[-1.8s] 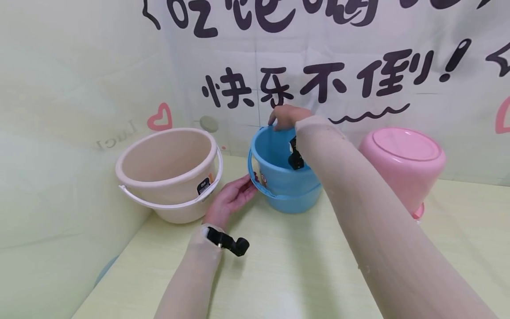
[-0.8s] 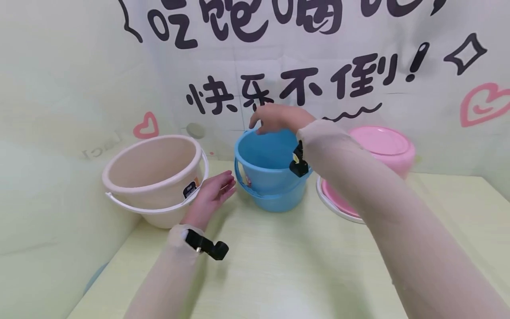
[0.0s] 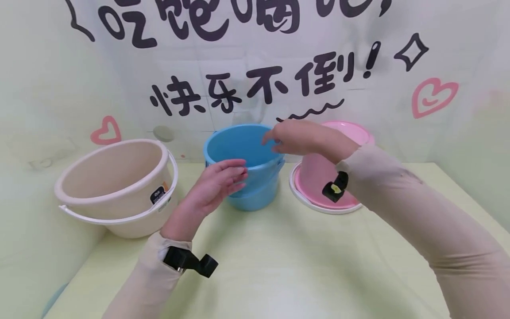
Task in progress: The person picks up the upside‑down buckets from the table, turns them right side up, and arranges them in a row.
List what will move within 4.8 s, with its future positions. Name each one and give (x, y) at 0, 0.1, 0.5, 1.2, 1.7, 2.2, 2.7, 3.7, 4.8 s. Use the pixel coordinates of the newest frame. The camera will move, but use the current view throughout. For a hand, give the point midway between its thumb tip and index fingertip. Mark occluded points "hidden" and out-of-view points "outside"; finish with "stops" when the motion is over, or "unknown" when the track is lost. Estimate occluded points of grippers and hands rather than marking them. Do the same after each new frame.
left hand: (237, 166) (248, 166) (287, 169) (326, 185) (331, 196) (327, 201) (323, 205) (313, 208) (313, 201)
right hand: (260, 149) (267, 152) (297, 162) (346, 189) (359, 196) stops

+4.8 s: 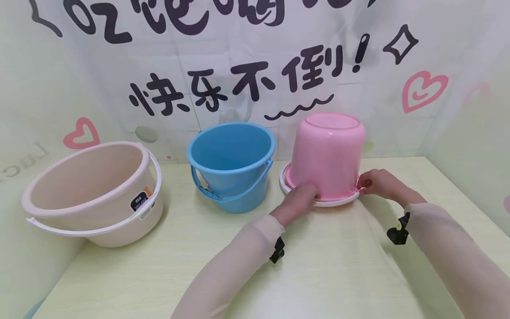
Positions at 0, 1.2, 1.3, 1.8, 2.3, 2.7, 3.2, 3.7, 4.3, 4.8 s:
bright pink bucket with white handle: (326, 159) (335, 150) (334, 149) (336, 148) (334, 149) (339, 156) (343, 167) (347, 175) (353, 175) (350, 167)
left hand: (303, 201) (320, 190) (321, 189) (324, 184) (323, 179) (326, 176) (326, 173) (324, 172) (318, 163) (307, 153)
right hand: (350, 191) (371, 177) (373, 176) (380, 165) (378, 149) (380, 140) (377, 132) (370, 133) (359, 126) (341, 116)

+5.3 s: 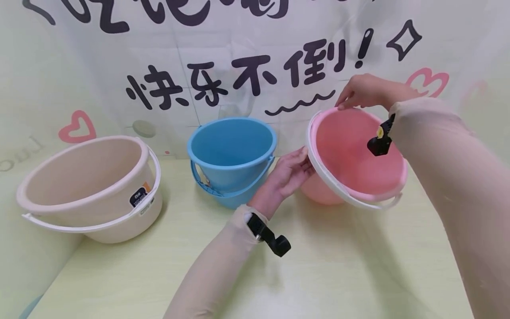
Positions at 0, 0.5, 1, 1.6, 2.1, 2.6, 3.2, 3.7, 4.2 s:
bright pink bucket with white handle: (352, 157) (346, 156) (340, 158) (333, 161) (333, 163) stops
left hand: (304, 148) (296, 147) (294, 148) (288, 147) (286, 150) (286, 156) (287, 165) (287, 169) (287, 178)
right hand: (331, 110) (321, 110) (314, 113) (308, 117) (308, 119) (308, 119) (310, 119) (317, 119) (324, 126)

